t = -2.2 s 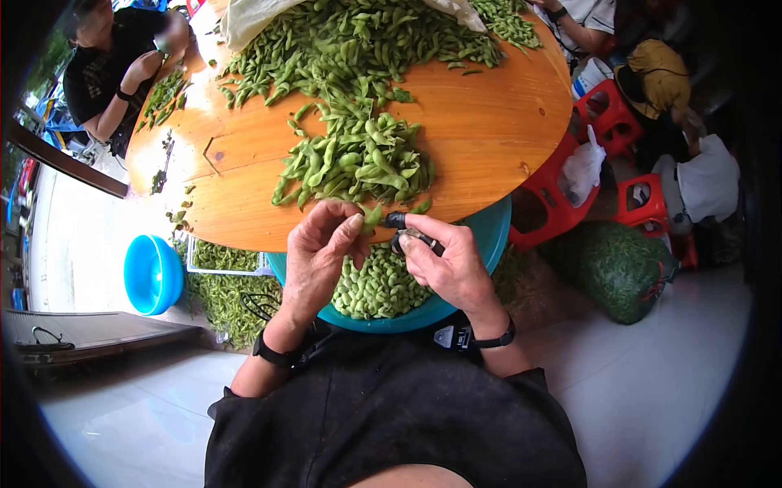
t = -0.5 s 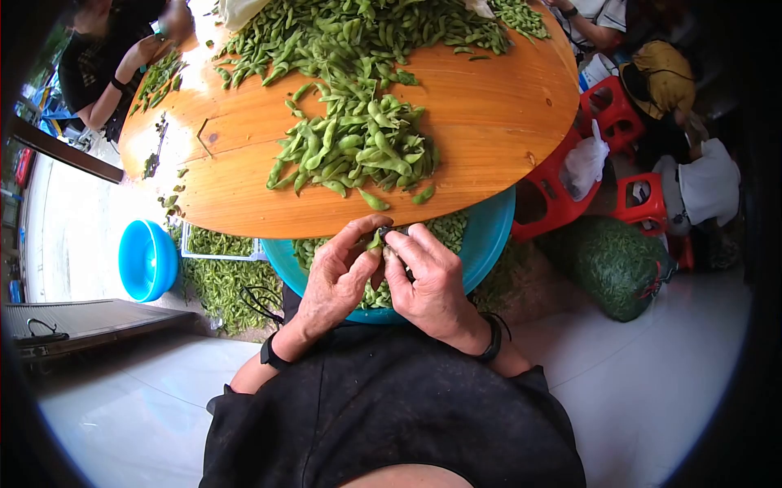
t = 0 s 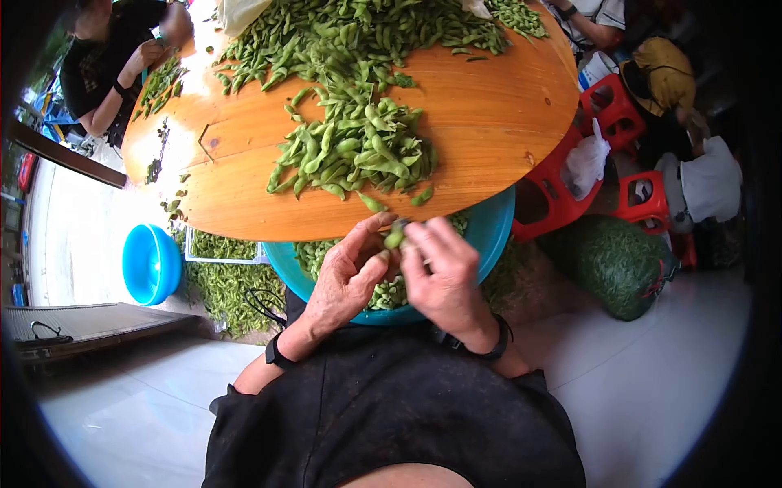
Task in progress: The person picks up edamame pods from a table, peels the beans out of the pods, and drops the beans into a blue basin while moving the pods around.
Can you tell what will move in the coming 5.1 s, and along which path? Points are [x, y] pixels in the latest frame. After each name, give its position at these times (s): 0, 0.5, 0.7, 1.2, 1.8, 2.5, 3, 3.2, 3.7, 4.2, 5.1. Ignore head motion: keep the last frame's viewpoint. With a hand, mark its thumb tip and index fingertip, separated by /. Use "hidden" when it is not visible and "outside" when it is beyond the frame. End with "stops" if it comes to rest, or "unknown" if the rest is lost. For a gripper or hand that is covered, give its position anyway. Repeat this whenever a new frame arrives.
small black taped blade tool: [403, 228] [507, 224] [436, 233] [416, 244] [405, 254] [566, 222] [444, 238] [419, 237] [410, 238] [408, 250] [402, 258]
short green edamame pod: [371, 203] [378, 201] [397, 227] [399, 250] hidden hidden hidden hidden hidden hidden hidden
small green edamame pod: [423, 196] [423, 196] [423, 196] [423, 196] [423, 196] [426, 195] [417, 226] [404, 230] [396, 241] [391, 249] [383, 253]
left hand: [377, 256]/[391, 219] [357, 211]/[376, 192] [392, 241]/[388, 232] [393, 260]/[387, 263] [398, 262]/[384, 275] [413, 223]/[417, 206] [411, 241]/[404, 235] [398, 244]/[386, 238] [385, 244]/[375, 230] [384, 261]/[379, 237] [369, 263]/[378, 244]
right hand: [412, 243]/[409, 226] [501, 225]/[502, 207] [429, 242]/[419, 223] [415, 257]/[402, 242] [410, 267]/[403, 248] [564, 226]/[571, 206] [437, 247]/[422, 230] [415, 246]/[400, 233] [403, 249]/[391, 236] [396, 256]/[388, 245] [398, 258]/[394, 245]

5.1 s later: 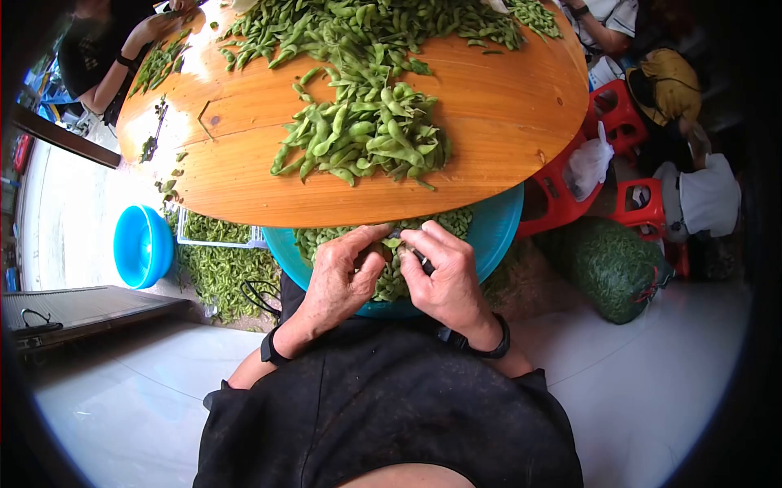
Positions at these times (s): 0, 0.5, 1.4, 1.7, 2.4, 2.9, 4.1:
small black taped blade tool: [413, 250] [572, 225] [422, 229] [424, 232] [422, 234] [526, 216] [422, 240]
green edamame pod: [343, 174] [326, 170] [399, 233] [404, 238] [404, 240] hidden hidden
green edamame pod: hidden hidden [364, 166] [364, 166] [364, 166] hidden [403, 247]
left hand: [376, 254]/[386, 234] [331, 191]/[341, 174] [389, 233]/[392, 243] [396, 240]/[392, 246] [389, 256]/[401, 234] [359, 176]/[362, 157] [400, 258]/[393, 263]
right hand: [408, 250]/[405, 236] [570, 226]/[578, 210] [416, 237]/[401, 223] [413, 245]/[407, 230] [423, 241]/[421, 227] [525, 218]/[530, 199] [412, 255]/[401, 245]

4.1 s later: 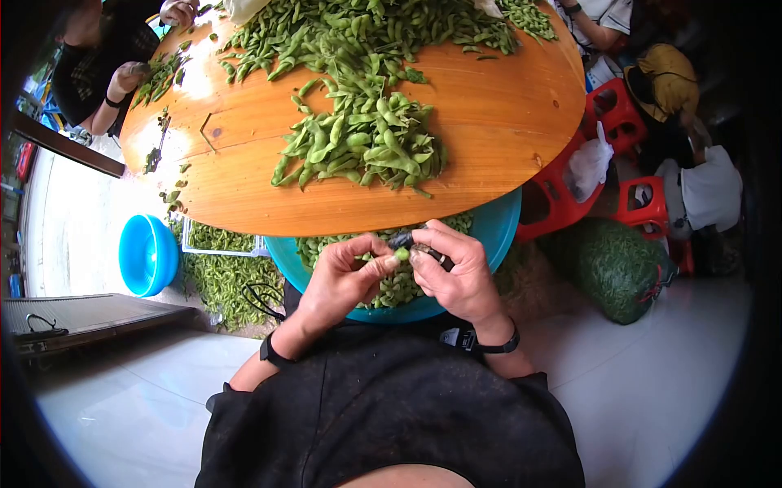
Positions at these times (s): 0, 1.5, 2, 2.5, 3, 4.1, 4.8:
small black taped blade tool: [419, 246] [508, 222] [456, 232] [431, 234] [425, 238] [412, 242] [411, 236]
curved green edamame pod: hidden hidden hidden [411, 222] [406, 234] [393, 242] [390, 240]
left hand: [398, 264]/[391, 269] [330, 182]/[344, 163] [345, 194]/[352, 178] [399, 240]/[391, 235] [392, 251]/[385, 246] [386, 251]/[398, 224] [379, 240]/[397, 224]
right hand: [410, 261]/[399, 252] [506, 221]/[508, 205] [455, 235]/[453, 219] [424, 238]/[406, 219] [420, 248]/[403, 235] [411, 251]/[408, 234] [414, 245]/[410, 228]

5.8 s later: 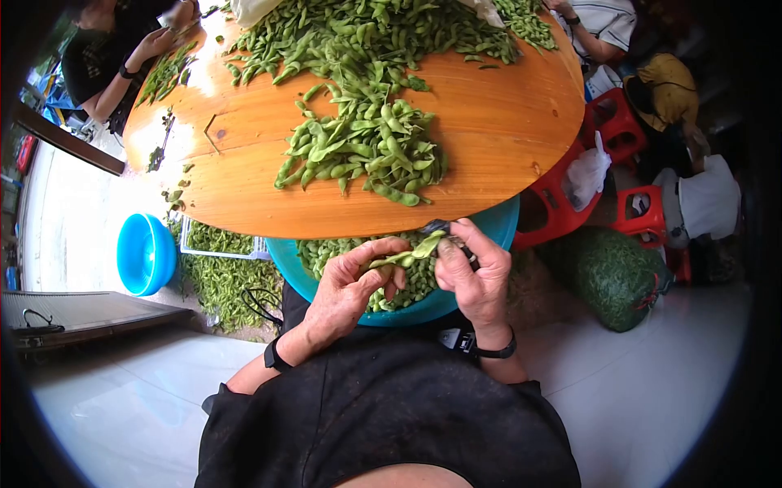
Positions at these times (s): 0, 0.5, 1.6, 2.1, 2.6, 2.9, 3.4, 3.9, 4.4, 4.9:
small black taped blade tool: [452, 238] [451, 247] [442, 245] [415, 254] [517, 233] [578, 243] [560, 242] [553, 242] stops
curved green edamame pod: [413, 253] [424, 261] [420, 253] [408, 260] [490, 225] hidden hidden hidden hidden hidden
left hand: [390, 270]/[406, 251] [420, 275]/[427, 260] [409, 274]/[402, 277] [409, 295]/[406, 237] [392, 311]/[391, 271] [294, 386]/[337, 372] unknown
right hand: [441, 245]/[434, 235] [445, 258]/[434, 247] [434, 253]/[433, 243] [404, 279]/[410, 248] [500, 236]/[508, 222] [569, 236]/[580, 229] [555, 237]/[562, 226] [548, 238]/[555, 225] stops

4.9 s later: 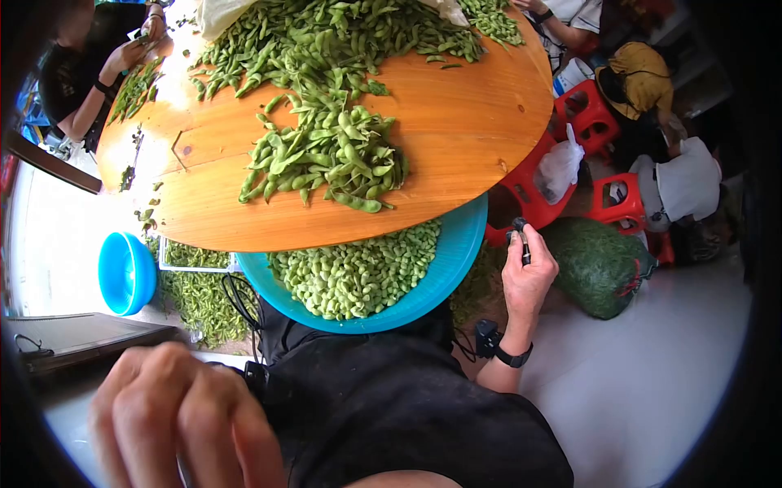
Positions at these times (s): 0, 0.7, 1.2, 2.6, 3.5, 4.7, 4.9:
small black taped blade tool: [522, 238] [458, 242] [397, 243] [392, 255] [393, 267] [368, 256] [381, 257]
long green edamame pod: [358, 203] [358, 202] [379, 238] [375, 256] [369, 265] [355, 264] [363, 258]
left hand: [130, 458]/outside [335, 211]/[347, 194] [371, 252]/[363, 251] [365, 264]/[362, 249] [361, 276]/[357, 291] [352, 259]/[363, 258] [354, 259]/[364, 264]
right hand: [518, 236]/[523, 222] [453, 242]/[456, 228] [389, 255]/[378, 239] [384, 269]/[374, 259] [384, 271]/[381, 258] [372, 274]/[369, 261] [380, 265]/[380, 252]

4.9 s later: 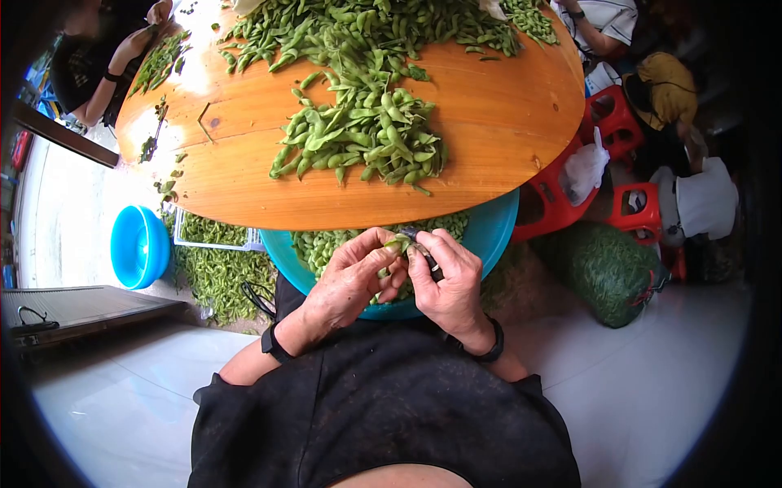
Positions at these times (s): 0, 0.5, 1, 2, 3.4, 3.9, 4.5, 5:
small black taped blade tool: [417, 243] [413, 254] [440, 251] [426, 270] [435, 275] [434, 274] [430, 271] [572, 231]
long green edamame pod: [398, 243] [389, 250] [414, 247] [404, 264] [400, 284] [398, 284] [397, 290] [533, 219]
left hand: [389, 244]/[399, 249] [384, 255]/[392, 248] [388, 258]/[391, 248] [403, 264]/[398, 261] [404, 268]/[402, 266] [406, 269]/[401, 265] [397, 269]/[398, 267] [389, 262]/[398, 255]
right hand: [414, 251]/[416, 238] [406, 255]/[409, 243] [428, 251]/[428, 243] [413, 271]/[412, 257] [417, 281]/[409, 269] [419, 278]/[411, 268] [411, 279]/[401, 281] [570, 234]/[574, 220]

